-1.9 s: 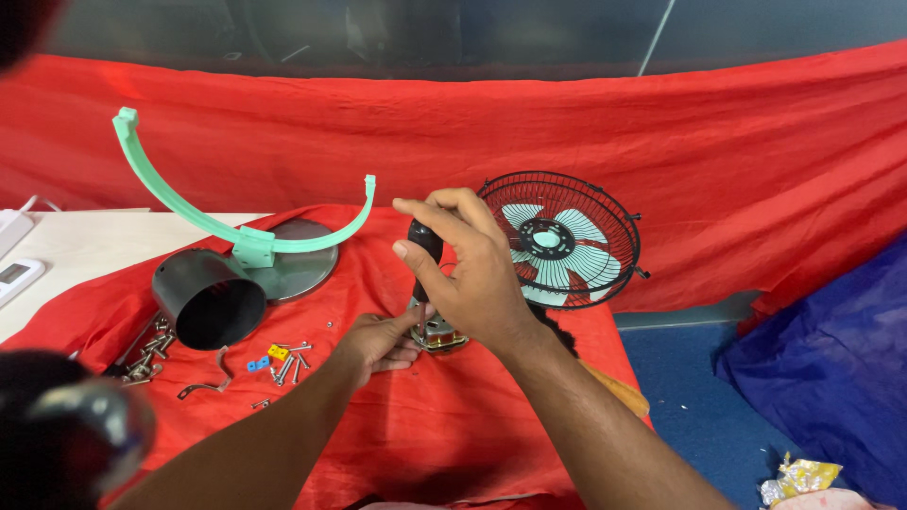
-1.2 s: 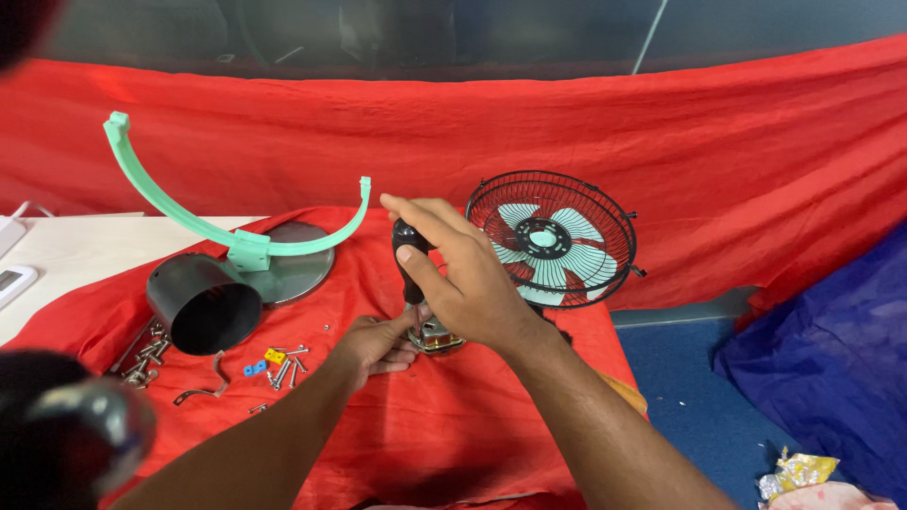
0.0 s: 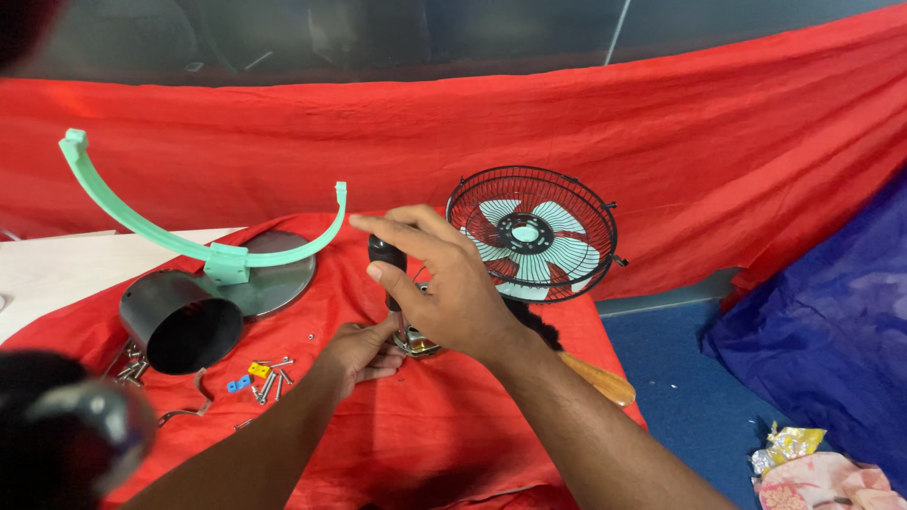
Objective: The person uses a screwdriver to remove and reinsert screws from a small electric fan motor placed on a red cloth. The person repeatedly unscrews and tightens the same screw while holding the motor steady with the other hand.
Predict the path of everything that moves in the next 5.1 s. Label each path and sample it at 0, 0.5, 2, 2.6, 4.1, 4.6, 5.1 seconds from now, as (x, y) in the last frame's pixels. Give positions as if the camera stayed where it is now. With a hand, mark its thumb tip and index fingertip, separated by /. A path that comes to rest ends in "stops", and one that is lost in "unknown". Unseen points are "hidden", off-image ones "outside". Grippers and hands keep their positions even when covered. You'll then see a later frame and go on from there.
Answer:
black-handled screwdriver: (391, 278) (388, 267) (352, 278) (355, 280) (375, 278) stops
right hand: (377, 273)/(357, 221) (383, 260)/(358, 202) (351, 258)/(341, 207) (353, 253)/(342, 201) (360, 255)/(364, 217) (357, 256)/(359, 221) (363, 254)/(354, 216)

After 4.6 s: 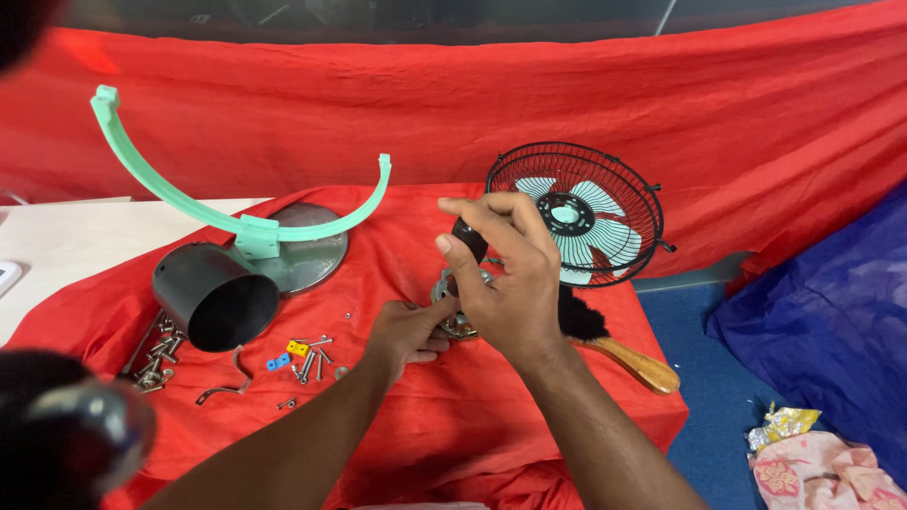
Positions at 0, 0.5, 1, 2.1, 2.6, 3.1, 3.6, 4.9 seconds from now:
right hand: (446, 239)/(449, 202) (457, 237)/(450, 197) (460, 237)/(445, 186) (470, 236)/(455, 192) (451, 237)/(454, 199) stops

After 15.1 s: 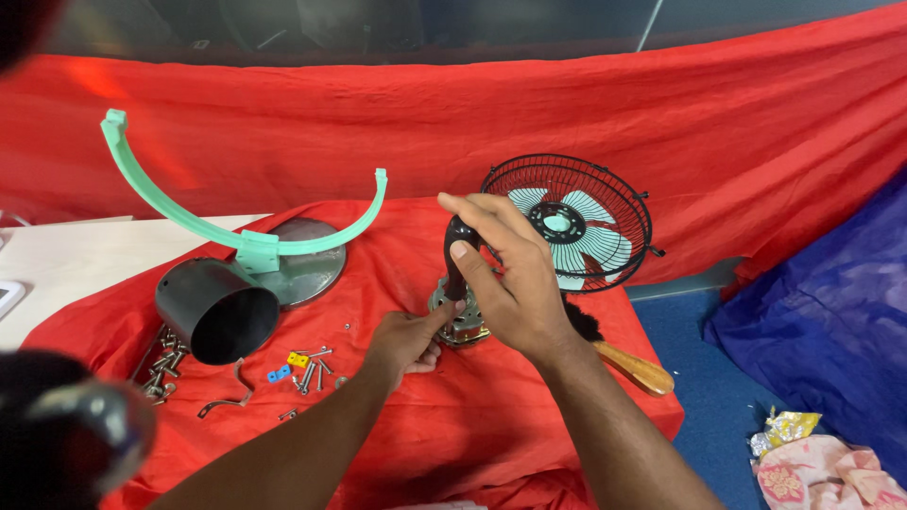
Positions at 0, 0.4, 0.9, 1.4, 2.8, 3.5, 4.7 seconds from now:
black-handled screwdriver: (458, 266) (463, 269) (459, 266) (457, 266) (457, 272) (456, 272) (499, 256)
left hand: (458, 304)/(438, 341) (458, 305)/(438, 340) (460, 304)/(438, 339) (460, 304)/(437, 340) (455, 303)/(438, 338) (453, 302)/(439, 338) (472, 325)/(439, 342)
right hand: (460, 247)/(448, 199) (447, 246)/(449, 215) (456, 243)/(441, 207) (461, 242)/(438, 196) (472, 256)/(441, 217) (461, 252)/(444, 209) (491, 252)/(487, 212)

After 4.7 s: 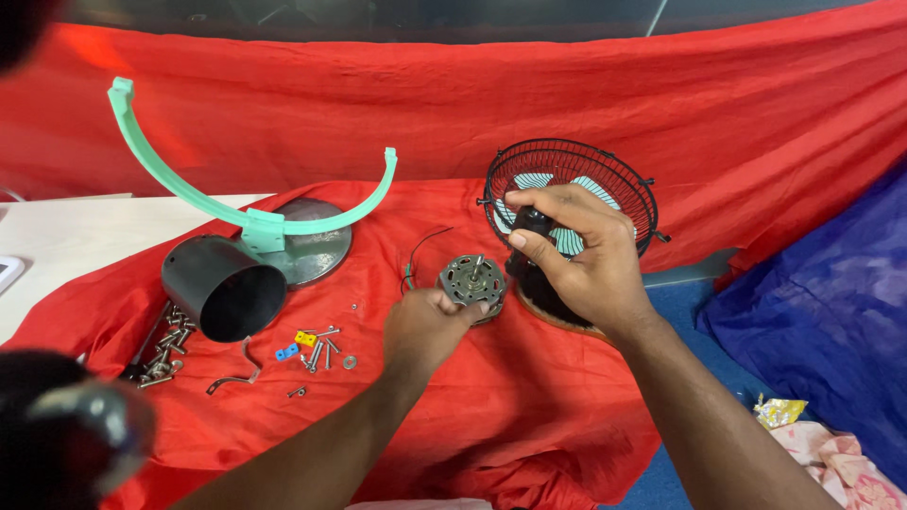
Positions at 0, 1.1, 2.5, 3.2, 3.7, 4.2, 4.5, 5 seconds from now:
black-handled screwdriver: (524, 241) (541, 243) (541, 245) (545, 244) (543, 248) (550, 248) (556, 253) (557, 252)
left hand: (485, 313)/(451, 329) (502, 324)/(493, 256) (506, 325)/(487, 274) (500, 334)/(490, 268) (494, 337)/(487, 276) (490, 332)/(480, 273) (491, 329)/(475, 270) (491, 331)/(473, 271)
right hand: (516, 237)/(514, 196) (546, 216)/(548, 181) (552, 225)/(544, 177) (544, 231)/(548, 181) (550, 230)/(547, 178) (560, 228)/(553, 184) (543, 232)/(551, 203) (553, 223)/(553, 194)

